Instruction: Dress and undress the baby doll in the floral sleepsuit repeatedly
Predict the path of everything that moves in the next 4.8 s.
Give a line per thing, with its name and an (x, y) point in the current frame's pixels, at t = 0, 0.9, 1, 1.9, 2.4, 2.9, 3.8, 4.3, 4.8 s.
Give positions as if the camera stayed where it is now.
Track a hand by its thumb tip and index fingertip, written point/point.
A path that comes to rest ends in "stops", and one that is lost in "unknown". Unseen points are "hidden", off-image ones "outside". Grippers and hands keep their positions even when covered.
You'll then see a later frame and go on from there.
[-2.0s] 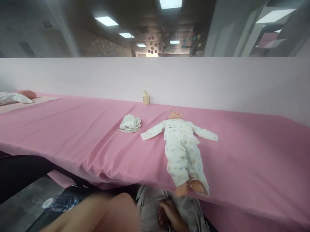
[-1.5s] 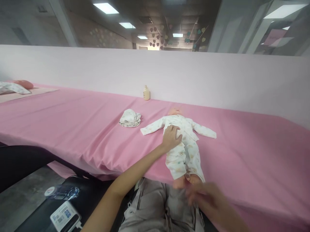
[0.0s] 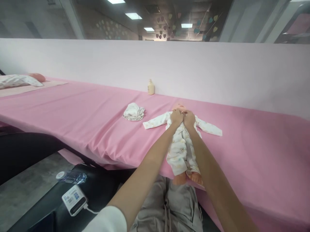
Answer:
left hand: (181, 112)/(181, 112) (181, 113)/(181, 111) (180, 114)/(181, 112) (183, 118)/(182, 119) (183, 118)/(182, 119) (183, 125)/(183, 126) (183, 126)/(183, 127) (185, 131)/(186, 124) (147, 114)/(147, 110)
right hand: (184, 112)/(183, 112) (184, 115)/(181, 113) (183, 115)/(181, 114) (185, 119)/(184, 119) (185, 120)/(183, 120) (185, 127)/(186, 128) (185, 126)/(186, 127) (185, 127)/(186, 121) unknown

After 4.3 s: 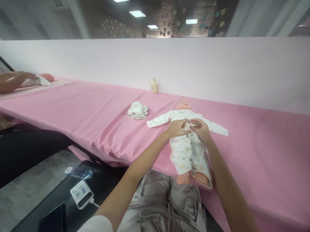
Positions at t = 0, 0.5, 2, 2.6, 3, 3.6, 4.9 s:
white floral baby pants: (189, 153) (189, 153) (187, 150) (191, 152) (196, 142) (190, 134) (179, 145)
left hand: (189, 131)/(190, 124) (151, 113)/(151, 109) (181, 134)/(175, 131) (183, 143)/(175, 135) (183, 144)/(178, 130) (180, 145)/(178, 130) unknown

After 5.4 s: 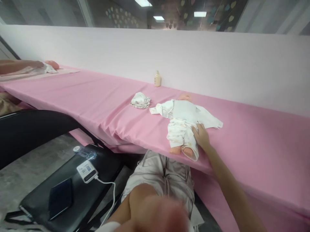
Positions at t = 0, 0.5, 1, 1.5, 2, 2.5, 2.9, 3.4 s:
white floral baby pants: (182, 135) (187, 136) (185, 137) (183, 135) (182, 139) (182, 140) (184, 142) (181, 149)
right hand: (193, 128)/(193, 128) (192, 129)/(193, 126) (192, 127)/(192, 130) (184, 134)/(192, 129) (185, 132)/(190, 135) (182, 153)/(194, 135) (181, 150)/(193, 138) (186, 151)/(186, 145)

